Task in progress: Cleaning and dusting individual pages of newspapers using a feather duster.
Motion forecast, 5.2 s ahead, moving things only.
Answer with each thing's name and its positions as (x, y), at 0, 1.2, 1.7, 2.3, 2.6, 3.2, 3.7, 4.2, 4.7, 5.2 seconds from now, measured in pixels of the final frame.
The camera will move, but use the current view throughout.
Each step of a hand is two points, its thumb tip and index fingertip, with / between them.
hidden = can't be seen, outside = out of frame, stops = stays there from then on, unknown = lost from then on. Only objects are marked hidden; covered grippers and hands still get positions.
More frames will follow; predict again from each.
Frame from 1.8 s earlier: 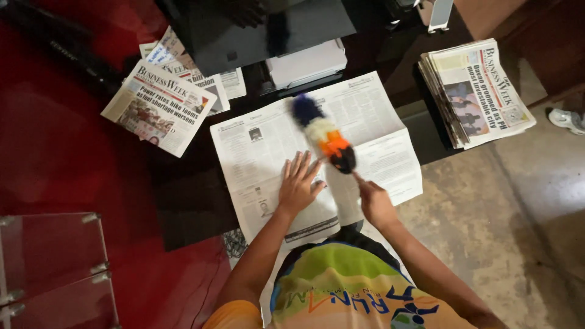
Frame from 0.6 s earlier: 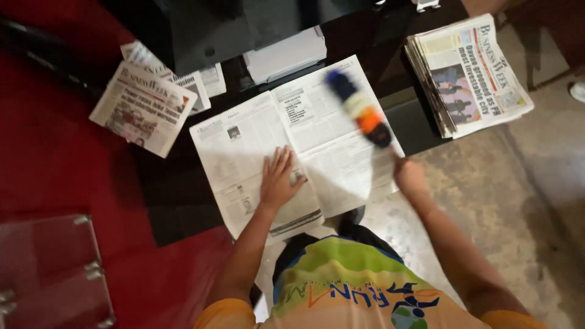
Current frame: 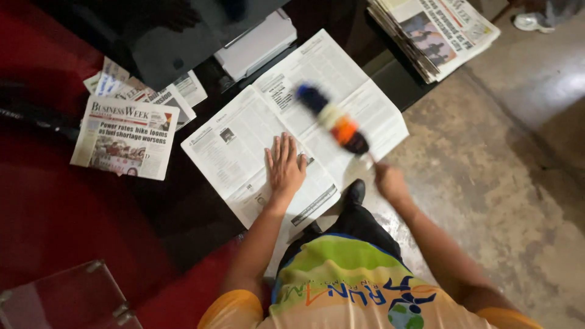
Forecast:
multicolored feather duster: (344, 130) (353, 175) (392, 149) (341, 140) (377, 86) (353, 56) (334, 78) (333, 136) (317, 150) (358, 121)
right hand: (378, 172)/(376, 171) (377, 203)/(371, 196) (392, 183)/(388, 181) (379, 174)/(371, 159) (395, 127)/(392, 118) (373, 91)/(377, 95) (368, 108)/(367, 108) (372, 162)/(374, 163) (357, 183)/(348, 168) (388, 165)/(384, 154)

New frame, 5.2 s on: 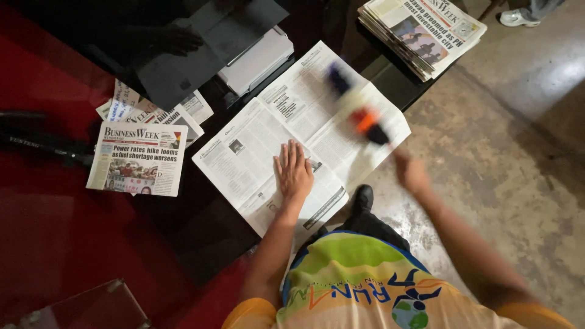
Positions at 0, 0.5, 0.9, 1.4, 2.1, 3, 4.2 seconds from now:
multicolored feather duster: (363, 119) (410, 99) (358, 169) (349, 190) (337, 153) (354, 58) (381, 33)
left hand: (309, 161)/(297, 143) (305, 161)/(295, 143) (306, 161)/(298, 146) (308, 162)/(296, 142) (304, 157)/(295, 140) (305, 155)/(295, 137) (373, 163)/(375, 144)
right hand: (398, 160)/(393, 150) (429, 140)/(427, 135) (394, 202)/(387, 187) (382, 213)/(373, 203) (379, 175)/(373, 164) (377, 93)/(373, 91) (405, 78)/(401, 76)

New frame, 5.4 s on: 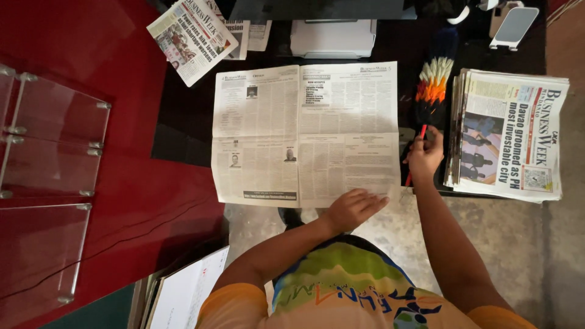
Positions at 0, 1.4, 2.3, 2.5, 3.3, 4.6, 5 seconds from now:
multicolored feather duster: (431, 91) (426, 90) (420, 87) (413, 82) (343, 122) (261, 117) (298, 111)
left hand: (373, 208)/(387, 198) (262, 181)/(261, 177) (215, 192)/(211, 190) (226, 187)/(220, 182) (323, 176)/(306, 145) (255, 157)/(255, 157) (284, 148)/(288, 146)
right hand: (419, 136)/(427, 127) (393, 145)/(406, 138) (388, 139)/(406, 124) (386, 140)/(408, 118) (354, 172)/(354, 152) (341, 134)/(347, 112) (342, 134)/(348, 113)

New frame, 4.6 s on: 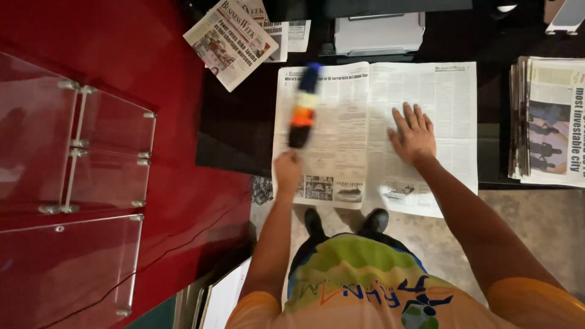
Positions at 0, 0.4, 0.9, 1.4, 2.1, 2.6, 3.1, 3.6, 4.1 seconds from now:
multicolored feather duster: (303, 116) (343, 108) (322, 121) (260, 125) (314, 149) (267, 166) (291, 176) (253, 173) (316, 185)
left hand: (297, 157)/(296, 156) (328, 147)/(331, 145) (308, 165)/(308, 165) (271, 162)/(274, 166) (300, 200)/(300, 195) (275, 204)/(276, 201) (285, 213)/(286, 211) (278, 212)/(281, 210) (301, 221)/(303, 218)
right hand: (391, 131)/(396, 108) (392, 131)/(397, 109) (390, 131)/(396, 108) (391, 128)/(397, 107) (390, 127)/(395, 105) (387, 126)/(393, 104) (336, 126)/(334, 103) (337, 121)/(338, 98) (351, 114)/(342, 96)

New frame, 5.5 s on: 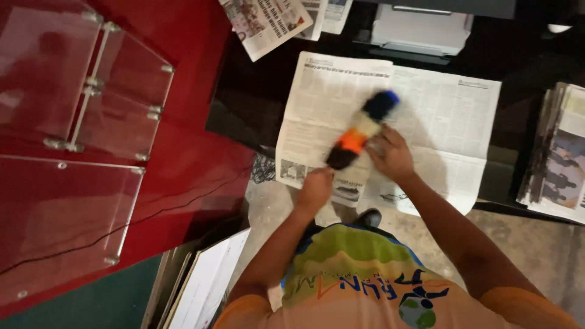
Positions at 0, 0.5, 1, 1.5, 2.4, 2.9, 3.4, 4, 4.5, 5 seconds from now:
multicolored feather duster: (353, 141) (339, 116) (281, 95) (282, 95) (322, 150) (261, 134) (216, 128) (235, 113) (267, 115) (329, 103)
left hand: (327, 176)/(330, 174) (319, 155)/(319, 155) (277, 132)/(278, 132) (281, 130)/(282, 129) (304, 191)/(305, 192) (262, 177)/(264, 173) (225, 160)/(227, 164) (242, 149)/(241, 154) (268, 149)/(269, 151) (314, 139)/(317, 138)

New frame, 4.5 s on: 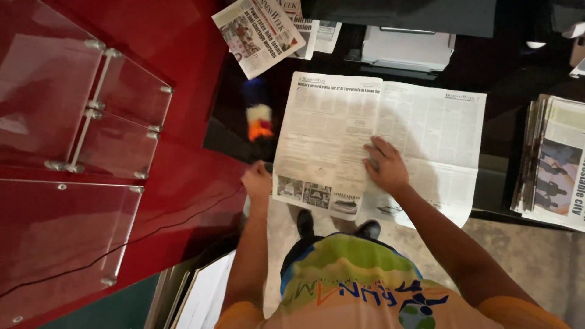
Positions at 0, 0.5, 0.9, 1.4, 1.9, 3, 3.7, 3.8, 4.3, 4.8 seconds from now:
multicolored feather duster: (261, 131) (321, 117) (335, 119) (382, 111) (470, 124) (475, 169) (421, 200) (456, 204) (442, 204) (407, 170)
left hand: (263, 163)/(264, 165) (308, 152)/(310, 151) (334, 158)/(339, 160) (347, 153)/(352, 131) (349, 152)/(353, 129) (353, 154)/(357, 130) (353, 150)/(350, 127) stops
right hand: (365, 161)/(366, 147) (364, 164)/(366, 149) (361, 159)/(363, 139) (383, 168)/(386, 152) (452, 171)/(456, 161) (448, 225)/(454, 208) (412, 252)/(412, 243) (430, 251)/(429, 245) (421, 251)/(428, 238) (405, 227)/(407, 219)

